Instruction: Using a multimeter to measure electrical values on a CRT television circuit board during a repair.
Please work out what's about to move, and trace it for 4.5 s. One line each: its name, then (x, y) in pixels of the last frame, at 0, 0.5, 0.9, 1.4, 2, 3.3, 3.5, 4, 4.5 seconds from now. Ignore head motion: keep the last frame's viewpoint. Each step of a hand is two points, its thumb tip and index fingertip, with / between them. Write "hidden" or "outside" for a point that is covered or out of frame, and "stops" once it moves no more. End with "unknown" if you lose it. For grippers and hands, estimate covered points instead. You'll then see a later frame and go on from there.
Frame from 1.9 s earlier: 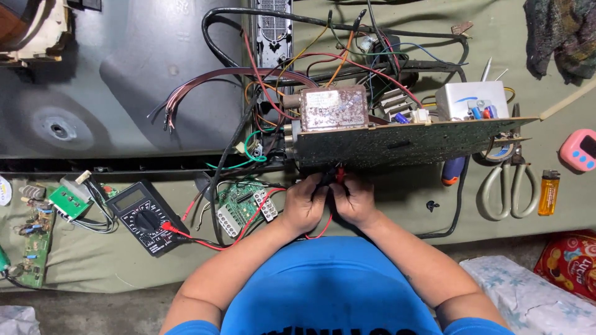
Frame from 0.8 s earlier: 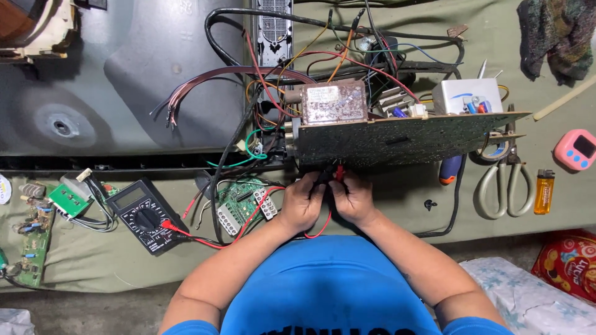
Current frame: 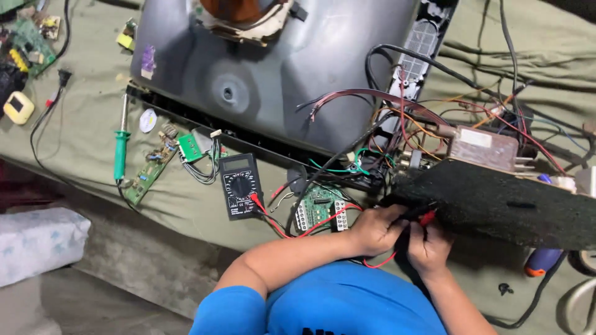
black multimeter probe: (415, 212) (409, 214) (414, 208) (407, 207) (407, 213) (410, 210) (410, 213) (401, 232) (401, 224)
red multimeter probe: (427, 217) (420, 217) (421, 211) (424, 212) (423, 216) (419, 210) (422, 212) (412, 226) (413, 221)
left hand: (403, 222)/(408, 214) (404, 225)/(410, 219) (408, 219)/(413, 218) (403, 219)/(408, 217) (402, 223)/(407, 217) (407, 220)/(411, 217) (407, 223)/(413, 217) (397, 246)/(400, 235) (398, 238)/(401, 227)
right hand: (415, 225)/(414, 227) (410, 222)/(409, 227) (415, 221)/(414, 224) (415, 219)/(412, 222) (412, 223)/(410, 221) (410, 219)/(410, 221) (412, 222)/(410, 224) (400, 236)/(401, 232) (402, 232)/(404, 230)

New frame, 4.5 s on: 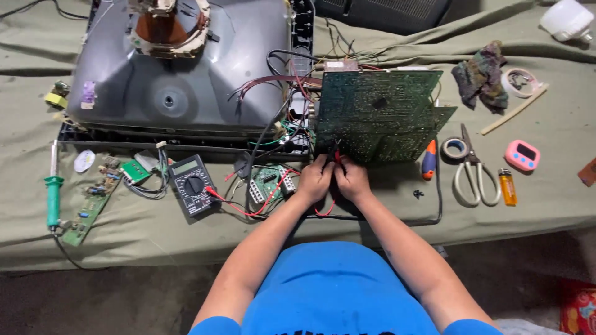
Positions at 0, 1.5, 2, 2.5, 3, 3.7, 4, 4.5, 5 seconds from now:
left hand: (330, 165)/(331, 161) (329, 161)/(330, 162) (330, 159)/(330, 160) (325, 151)/(331, 154) (328, 155)/(331, 157) stops

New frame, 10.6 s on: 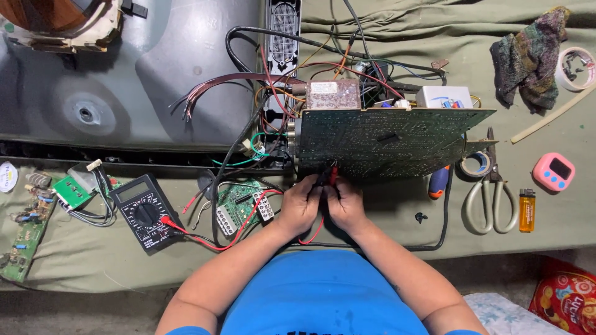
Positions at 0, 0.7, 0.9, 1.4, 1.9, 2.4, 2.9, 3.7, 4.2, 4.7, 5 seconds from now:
red multimeter probe: (333, 175) (328, 175) (329, 176) (331, 176) (330, 177) (331, 176) (331, 175) (332, 176) (333, 175) (327, 186) (331, 177)

